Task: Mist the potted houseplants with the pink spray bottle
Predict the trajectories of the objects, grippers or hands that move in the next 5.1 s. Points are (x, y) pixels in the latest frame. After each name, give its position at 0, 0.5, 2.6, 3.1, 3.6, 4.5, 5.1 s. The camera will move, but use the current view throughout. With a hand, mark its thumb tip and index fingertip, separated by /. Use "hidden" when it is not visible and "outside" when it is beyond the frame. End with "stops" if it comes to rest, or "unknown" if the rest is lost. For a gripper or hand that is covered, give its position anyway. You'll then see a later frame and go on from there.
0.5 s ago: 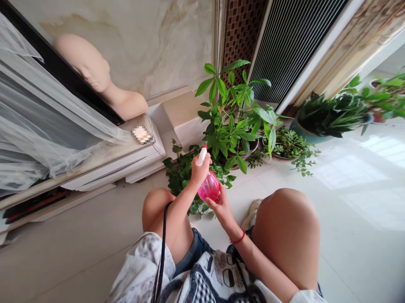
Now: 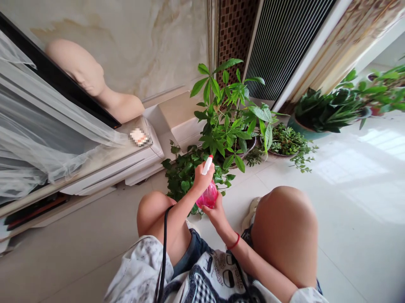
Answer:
pink spray bottle: (207, 187) (212, 190) (216, 182) (213, 180) (202, 131) (210, 128) (204, 128)
left hand: (214, 164)/(214, 172) (225, 169)/(223, 174) (228, 164)/(228, 166) (221, 157)/(222, 160) (231, 97)/(225, 101) (235, 97)/(233, 96) (222, 95)/(220, 88)
right hand: (202, 204)/(211, 189) (204, 203)/(214, 191) (208, 196)/(222, 182) (206, 196)/(219, 179) (193, 153)/(205, 143) (210, 147)/(215, 142) (207, 150)/(211, 143)

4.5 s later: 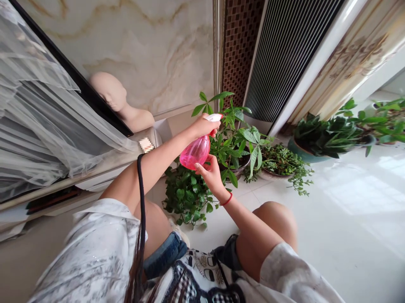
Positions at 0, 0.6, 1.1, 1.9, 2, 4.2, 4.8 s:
pink spray bottle: (198, 146) (193, 146) (190, 146) (187, 149) (187, 149) (193, 189) (193, 193)
left hand: (221, 124)/(219, 123) (209, 122)/(208, 117) (203, 120)/(200, 119) (198, 121)/(194, 120) (198, 122)/(193, 121) (206, 168)/(207, 175) (208, 173)/(208, 179)
right hand: (195, 162)/(203, 158) (192, 165)/(199, 158) (190, 165)/(198, 158) (188, 167)/(196, 159) (188, 168)/(195, 160) unknown

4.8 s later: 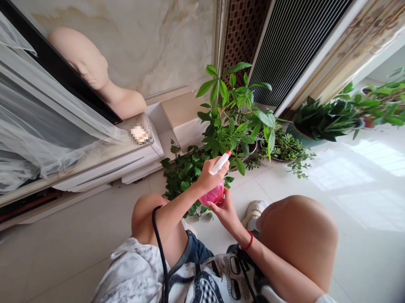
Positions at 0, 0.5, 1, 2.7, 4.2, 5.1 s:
pink spray bottle: (213, 186) (210, 191) (210, 193) (209, 194) (212, 203) (210, 206)
left hand: (230, 162)/(228, 169) (230, 169)/(229, 172) (230, 170)/(226, 177) (222, 169)/(219, 177) (230, 181)/(226, 188) (225, 183)/(222, 189)

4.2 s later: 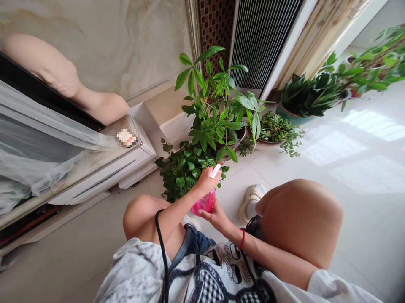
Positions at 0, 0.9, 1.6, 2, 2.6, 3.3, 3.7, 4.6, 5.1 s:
pink spray bottle: (205, 194) (203, 198) (200, 199) (199, 204) (201, 204) (210, 190) (212, 186) (209, 192) (205, 198)
left hand: (219, 170)/(216, 177) (215, 173)/(213, 179) (205, 174)/(205, 181) (206, 176)/(205, 183) (201, 177)/(201, 184) (217, 170)/(217, 174) (214, 168)/(216, 171) (209, 170)/(209, 174) (201, 177)/(202, 182)
right hand: (198, 209)/(203, 197) (197, 210)/(202, 200) (194, 214)/(201, 199) (195, 216)/(200, 206) (197, 215)/(205, 205) (203, 202)/(213, 190) (206, 198)/(216, 183) (202, 205)/(211, 190) (201, 212)/(209, 198)

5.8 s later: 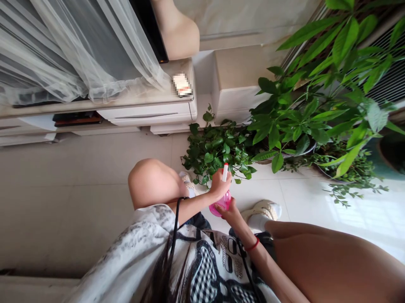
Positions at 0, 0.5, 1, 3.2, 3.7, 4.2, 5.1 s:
pink spray bottle: (221, 197) (220, 196) (221, 198) (223, 199) (224, 196) (224, 190) (228, 176)
left hand: (230, 172)/(228, 177) (223, 172)/(224, 176) (221, 173)/(220, 178) (234, 178)/(233, 183) (236, 176)/(235, 181) (237, 172)/(235, 176) (243, 159)/(241, 164)

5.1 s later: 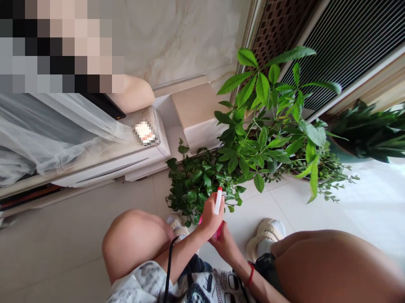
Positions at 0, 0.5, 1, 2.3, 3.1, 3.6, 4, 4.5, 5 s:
pink spray bottle: (215, 221) (213, 219) (216, 215) (224, 239) (223, 244) (229, 242) (232, 245) (230, 246) (227, 245)
left hand: (223, 197)/(223, 202) (227, 194)/(225, 200) (224, 191)/(223, 198) (234, 218)/(233, 224) (233, 223)/(233, 225) (241, 222)/(241, 224) (249, 227)/(249, 227) (247, 227)/(247, 229) (240, 223)/(238, 228)
right hand: (208, 231)/(215, 225) (207, 227)/(215, 225) (208, 228)/(215, 221) (213, 247)/(224, 235) (214, 249)/(222, 235) (219, 247)/(228, 232) (221, 246)/(227, 230) (219, 248)/(225, 230) (218, 250)/(225, 238)

